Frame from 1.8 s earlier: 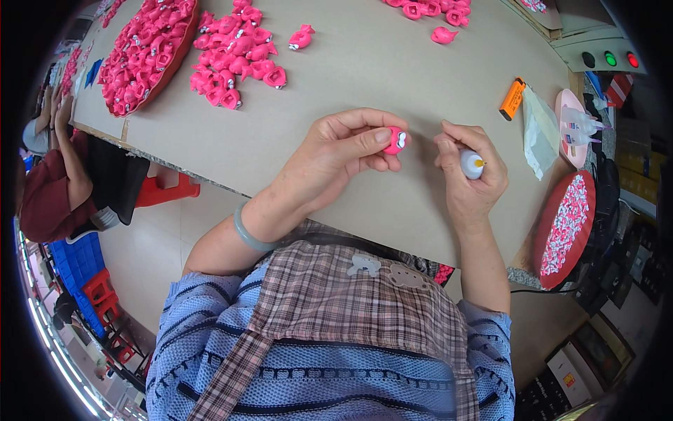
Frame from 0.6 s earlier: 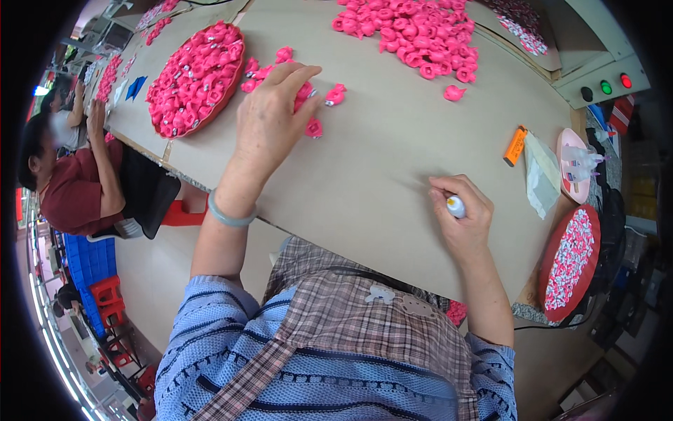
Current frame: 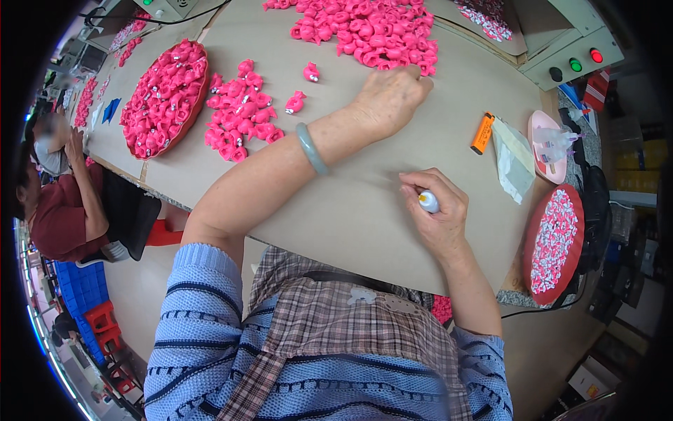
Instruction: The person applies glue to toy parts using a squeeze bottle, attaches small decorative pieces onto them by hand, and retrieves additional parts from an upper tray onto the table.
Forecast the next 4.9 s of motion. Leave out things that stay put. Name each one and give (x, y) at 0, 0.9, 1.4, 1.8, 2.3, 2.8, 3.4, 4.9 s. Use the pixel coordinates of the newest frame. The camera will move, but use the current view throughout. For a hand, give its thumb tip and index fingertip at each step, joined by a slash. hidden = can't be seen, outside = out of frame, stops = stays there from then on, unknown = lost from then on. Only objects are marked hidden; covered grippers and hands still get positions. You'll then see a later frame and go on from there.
glue squeeze bottle with yellow tip: (428, 201) (449, 185) (448, 177) (454, 192) (445, 199) (445, 198) (447, 200) (441, 196)
pink toy head: (397, 121) (370, 179) (376, 182) (378, 185) (380, 187) (380, 186) (378, 187) (376, 180)
left hand: (414, 98)/(419, 88) (378, 187)/(390, 175) (365, 176)/(383, 164) (368, 178)/(386, 170) (370, 178)/(387, 172) (371, 180)/(386, 172) (367, 181)/(378, 175) (372, 185)/(376, 167)
right hand: (407, 189)/(407, 177) (446, 175)/(449, 148) (444, 180)/(449, 155) (462, 189)/(470, 154) (449, 202)/(466, 163) (446, 203)/(463, 167) (443, 208)/(468, 171) (437, 200)/(461, 167)

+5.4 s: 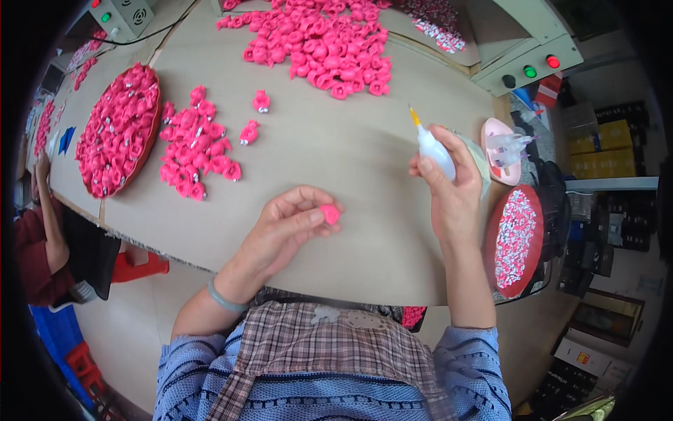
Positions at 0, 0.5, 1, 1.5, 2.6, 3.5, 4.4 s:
glue squeeze bottle with yellow tip: (434, 152) (465, 49) (452, 42) (452, 45) (391, 200) (386, 222) (376, 235)
left hand: (320, 211)/(329, 202) (323, 217)/(334, 209) (325, 221)/(338, 209) (325, 221)/(338, 208) (335, 221)/(344, 207) (336, 209)/(343, 200) (338, 213)/(341, 202)
right hand: (423, 157)/(438, 133) (454, 52)/(458, 49) (448, 46)/(455, 42) (446, 46)/(449, 40) (359, 204)/(360, 199) (352, 218)/(352, 203) (346, 218)/(348, 207)

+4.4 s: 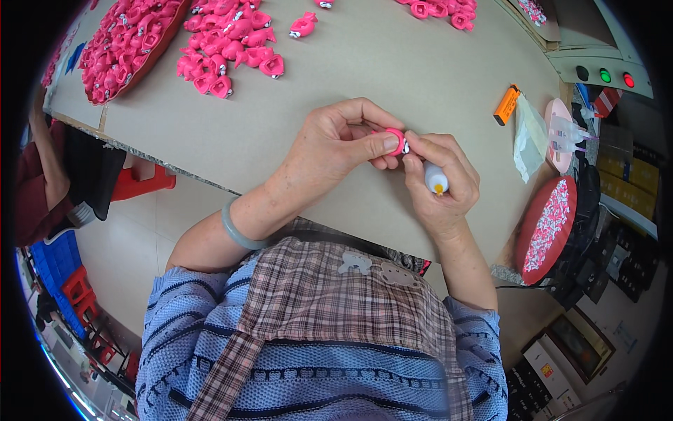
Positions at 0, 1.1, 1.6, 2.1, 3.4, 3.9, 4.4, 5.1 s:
glue squeeze bottle with yellow tip: (435, 179) (421, 176) (421, 176) (421, 174) (446, 163) (441, 163) (433, 164) (434, 158)
pink toy head: (394, 142) hidden (391, 140) hidden (367, 115) hidden hidden hidden
small white toy eye piece: (405, 146) hidden hidden hidden (358, 107) hidden hidden hidden
right hand: (402, 150)/(411, 138) (404, 143)/(410, 134) (404, 143)/(409, 133) (405, 142)/(410, 133) (419, 137)/(426, 122) (417, 139)/(421, 125) (411, 146)/(415, 127) (417, 149)/(421, 128)

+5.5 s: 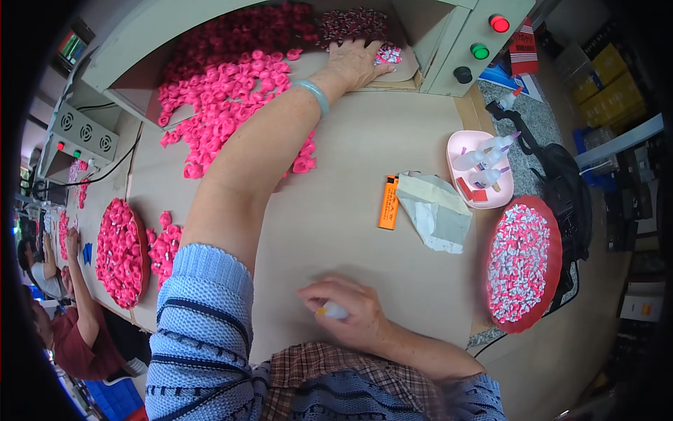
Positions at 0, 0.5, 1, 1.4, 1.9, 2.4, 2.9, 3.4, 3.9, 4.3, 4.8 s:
glue squeeze bottle with yellow tip: (334, 310) (329, 311) (327, 312) (331, 310) (402, 253) (385, 247) (377, 250) (374, 249) (377, 252) (374, 279) (382, 277)
pink toy head: hidden hidden hidden hidden hidden hidden hidden hidden (211, 308) (211, 308) (224, 299)
handful of pink and white eye pieces: hidden hidden hidden hidden (343, 210) (338, 263) (326, 270) stops
bunch of pink toy heads: (292, 153) (292, 153) (292, 153) (292, 153) (292, 153) (292, 153) (280, 139) (290, 177) (280, 200) (266, 210) (261, 219)
left hand: (392, 67)/(379, 41) (392, 53)/(387, 38) (379, 30)/(374, 25) (339, 2)/(342, 2) (364, 198)/(359, 207) (339, 243)/(347, 234) (317, 113)/(300, 86) (303, 173)/(302, 147) (261, 197)/(272, 167) (235, 208)/(243, 193) (237, 287)/(235, 274)
right hand: (314, 307)/(305, 292) (315, 311)/(300, 293) (314, 314)/(300, 295) (313, 310)/(305, 295) (371, 243)/(365, 234) (362, 235)/(357, 227) (352, 240)/(347, 235) (348, 241)/(344, 234) (350, 243)/(345, 237) (348, 274)/(342, 264) (354, 271)/(348, 262)

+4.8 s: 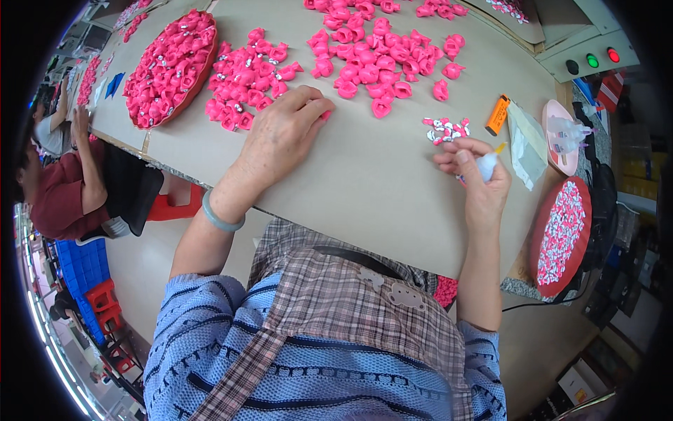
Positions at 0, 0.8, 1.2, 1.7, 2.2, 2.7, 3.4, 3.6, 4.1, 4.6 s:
glue squeeze bottle with yellow tip: (484, 167) (456, 183) (487, 193) (494, 186) (469, 197) (461, 200) (459, 200) (459, 199) (461, 199) (455, 198)
pink toy head: (324, 114) (368, 156) (370, 171) (384, 175) (388, 178) (388, 180) (388, 179) (386, 177) (385, 177) (381, 169)
left hand: (321, 122)/(330, 106) (357, 142)/(377, 140) (358, 158)/(375, 154) (375, 168)/(396, 158) (376, 166)/(398, 158) (379, 171)/(399, 162) (378, 173)/(394, 166) (378, 171)/(393, 164) (377, 168)/(392, 164) (379, 175)/(388, 155)
right hand: (461, 152)/(456, 142) (460, 178)/(459, 158) (493, 197)/(492, 171) (504, 186)/(505, 164) (487, 197)/(490, 165) (471, 207)/(485, 170) (463, 208)/(484, 174) (459, 211)/(483, 181) (462, 209)/(485, 179) (457, 207)/(479, 177)

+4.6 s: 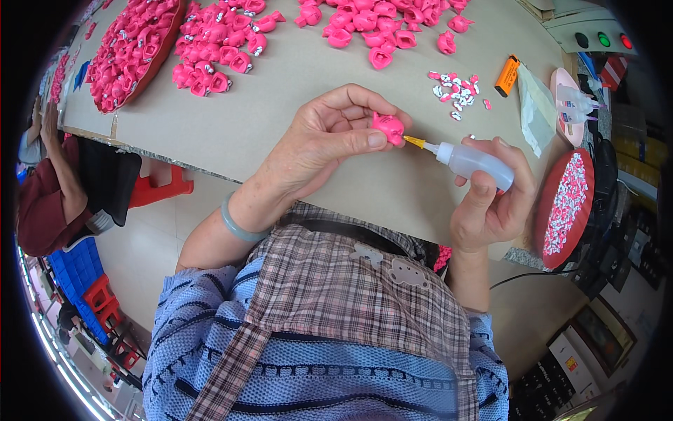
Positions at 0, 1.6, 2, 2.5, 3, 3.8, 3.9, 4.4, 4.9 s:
glue squeeze bottle with yellow tip: (474, 165) (485, 152) (488, 161) (458, 170) (453, 177) (431, 183) stops
pink toy head: (389, 128) (382, 122) (399, 141) (404, 151) (407, 157) (400, 147) (401, 146) (401, 145) hidden
small white toy eye piece: (471, 137) hidden (457, 149) (421, 154) (421, 160) hidden hidden hidden hidden
left hand: (383, 135)/(392, 112) (374, 122)/(393, 106) (394, 137)/(410, 124) (403, 149)/(414, 140) (408, 152)/(415, 146) (406, 149)/(408, 138) stops
right hand: (479, 176)/(501, 142) (480, 148)/(480, 134) (457, 155)/(459, 143) (417, 162)/(428, 146) (409, 169)/(423, 152) (411, 153)/(418, 141) stops

